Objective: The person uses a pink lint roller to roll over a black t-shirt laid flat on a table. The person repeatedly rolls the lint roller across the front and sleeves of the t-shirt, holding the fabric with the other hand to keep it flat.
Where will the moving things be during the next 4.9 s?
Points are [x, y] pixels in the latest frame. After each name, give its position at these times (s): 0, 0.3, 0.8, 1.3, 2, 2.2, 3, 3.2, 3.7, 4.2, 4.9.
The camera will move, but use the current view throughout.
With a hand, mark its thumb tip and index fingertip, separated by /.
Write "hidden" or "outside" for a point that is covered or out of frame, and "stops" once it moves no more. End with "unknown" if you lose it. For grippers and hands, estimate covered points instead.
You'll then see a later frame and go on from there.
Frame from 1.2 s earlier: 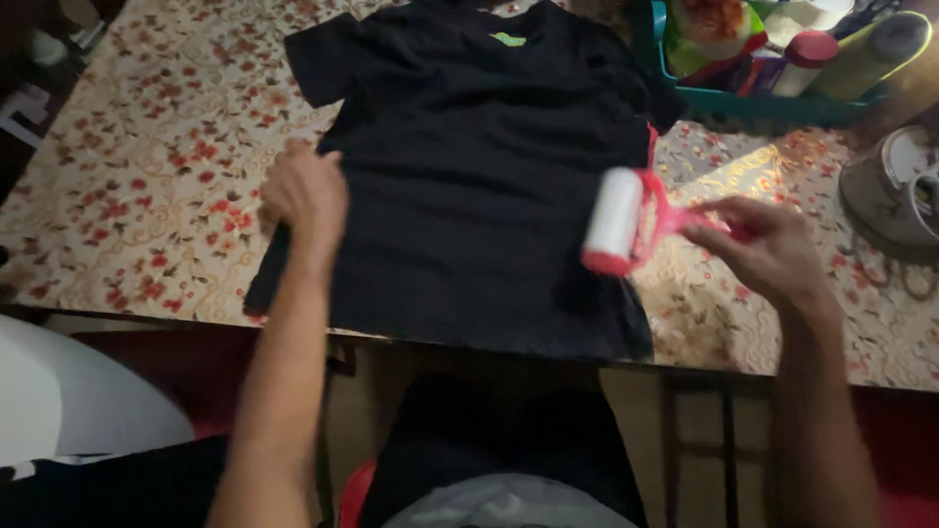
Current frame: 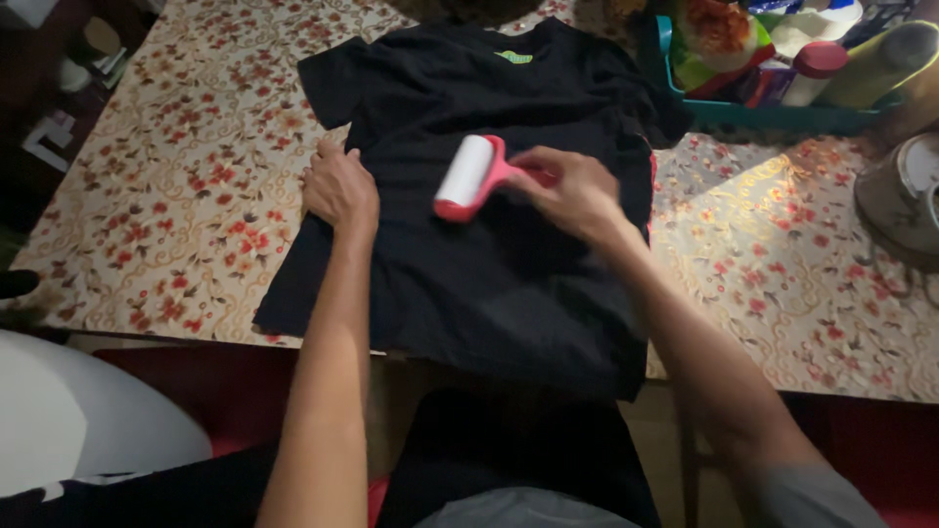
pink lint roller: [484, 176] [576, 204] [709, 216] [468, 147] [648, 224] [697, 206] [604, 197] [615, 172] [693, 101] [442, 235] [655, 295]
black t-shirt: [484, 213] [488, 207] [492, 207] [489, 209] [489, 205] [487, 205] [489, 206] [497, 202] [508, 171] stops
left hand: [355, 152]/[328, 153] [353, 153]/[329, 154] [358, 154]/[334, 157] [356, 154]/[333, 159] [354, 152]/[330, 155] [356, 152]/[330, 152] [355, 152]/[338, 155] [355, 140]/[338, 137] [379, 182]/[366, 174] [359, 176]/[346, 176] [357, 172]/[347, 174]
right hand: [506, 177]/[515, 162] [607, 215]/[615, 195] [774, 218]/[761, 227] [489, 152]/[503, 137] [687, 237]/[694, 225] [722, 237]/[725, 222] [645, 236]/[655, 223] [661, 181]/[674, 180] [690, 152]/[706, 155] [469, 250]/[469, 220] [701, 322]/[703, 286]

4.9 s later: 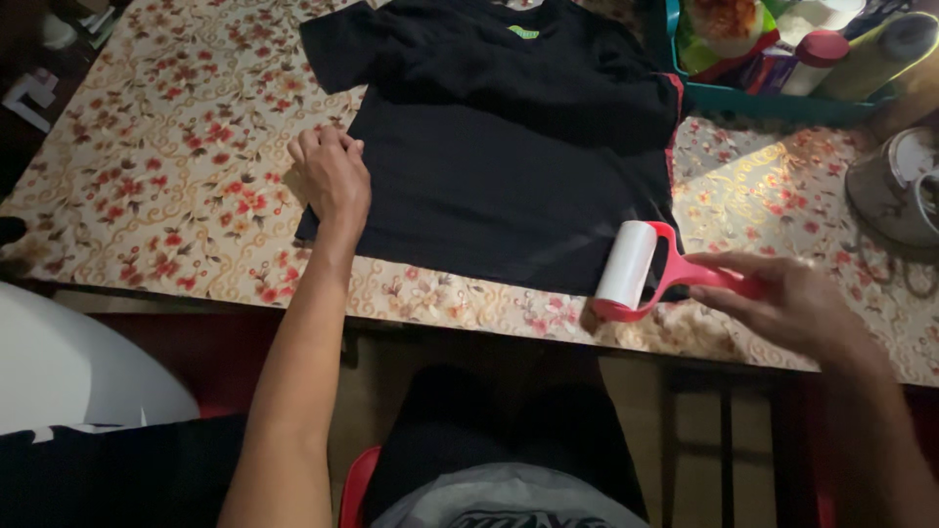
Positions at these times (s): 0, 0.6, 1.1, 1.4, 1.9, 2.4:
pink lint roller: [653, 271] [543, 169] [565, 201] [593, 234] [619, 172] [678, 249]
left hand: [359, 140]/[349, 141] [330, 165]/[321, 168] [340, 167]/[320, 174] [340, 170]/[318, 176] [362, 177]/[331, 173] [369, 184]/[344, 182]
right hand: [697, 297]/[699, 263] [585, 187]/[587, 156] [572, 271]/[609, 249] [625, 285]/[637, 276] [629, 237]/[655, 223] [698, 306]/[716, 291]

